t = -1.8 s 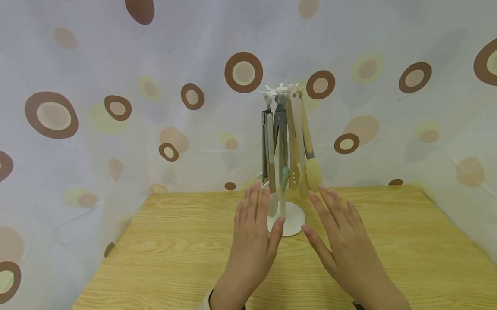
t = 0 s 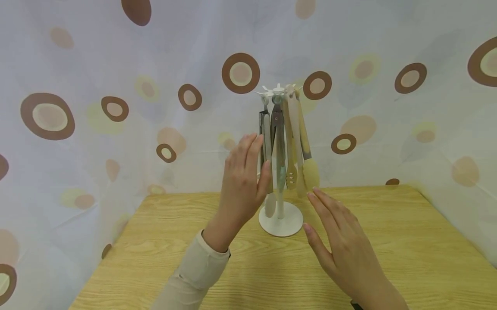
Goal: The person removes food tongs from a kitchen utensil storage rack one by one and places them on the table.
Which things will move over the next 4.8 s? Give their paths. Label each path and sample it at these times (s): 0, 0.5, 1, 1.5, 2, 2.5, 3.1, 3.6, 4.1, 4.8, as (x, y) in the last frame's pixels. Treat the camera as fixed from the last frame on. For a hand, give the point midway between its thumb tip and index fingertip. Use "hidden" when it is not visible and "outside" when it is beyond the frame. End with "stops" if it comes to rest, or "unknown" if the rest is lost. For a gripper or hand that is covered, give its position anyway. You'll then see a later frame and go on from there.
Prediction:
left hand: (271, 150) (270, 129) (271, 109) (273, 101) (276, 95) (279, 98) (279, 101) stops
right hand: (311, 208) (310, 209) (310, 209) (312, 209) (312, 209) (313, 208) (312, 207) (317, 195) (321, 166) (312, 135)

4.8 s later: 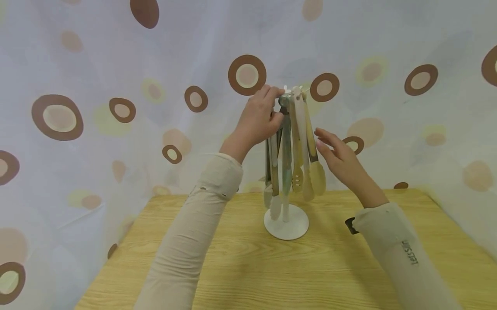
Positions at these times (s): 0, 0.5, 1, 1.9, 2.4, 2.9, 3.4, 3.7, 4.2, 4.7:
yellow silicone-tipped metal tongs: (311, 145) (311, 145) (311, 144) (315, 145) (315, 145) (315, 145) (317, 145) (319, 144) (321, 143) (326, 143)
right hand: (319, 137) (312, 133) (309, 134) (312, 136) (313, 135) (314, 134) (316, 132) (318, 132) (322, 131) (326, 133)

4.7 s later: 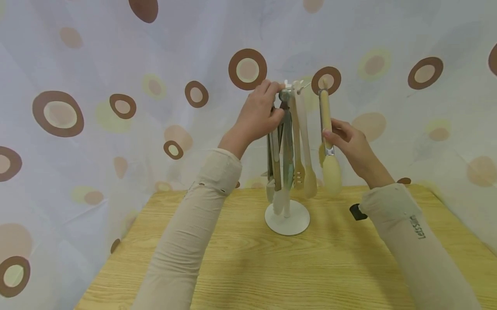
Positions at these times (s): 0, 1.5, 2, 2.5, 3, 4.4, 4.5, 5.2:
yellow silicone-tipped metal tongs: (328, 139) (353, 150) (368, 163) (377, 171) (382, 178) (386, 208) (387, 211) (392, 219)
right hand: (328, 128) (353, 143) (368, 153) (376, 161) (378, 173) (384, 199) (383, 202) (386, 210)

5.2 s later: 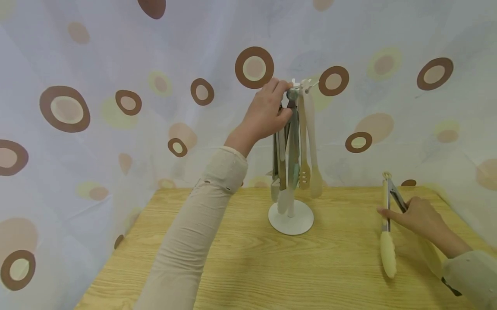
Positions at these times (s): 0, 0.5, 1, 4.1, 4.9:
yellow silicone-tipped metal tongs: (398, 221) (400, 225) (399, 227) (394, 237) (392, 238)
right hand: (392, 212) (392, 216) (391, 217) (377, 227) unknown

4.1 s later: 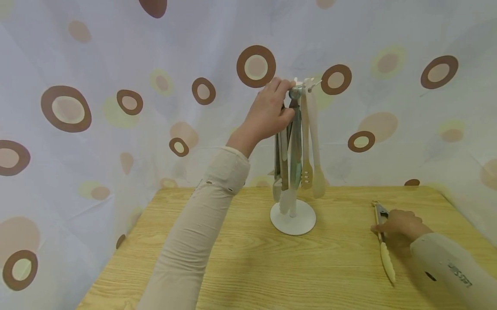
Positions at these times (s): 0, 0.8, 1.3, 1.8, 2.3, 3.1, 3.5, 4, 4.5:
yellow silicone-tipped metal tongs: (398, 237) (402, 242) (407, 248) stops

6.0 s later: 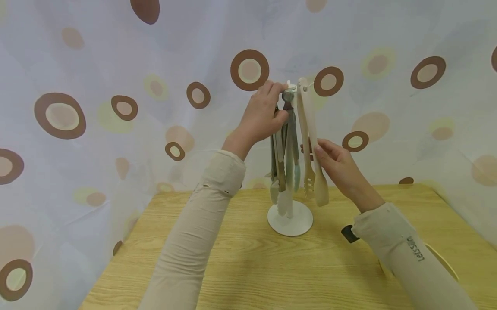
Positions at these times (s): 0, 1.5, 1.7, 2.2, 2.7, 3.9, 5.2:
beige plastic slotted tongs: (311, 143) (313, 145) (314, 145) (314, 141) (317, 143) (333, 159) (334, 183)
right hand: (314, 145) (315, 146) (315, 146) (317, 143) (319, 145) (335, 150) (335, 171)

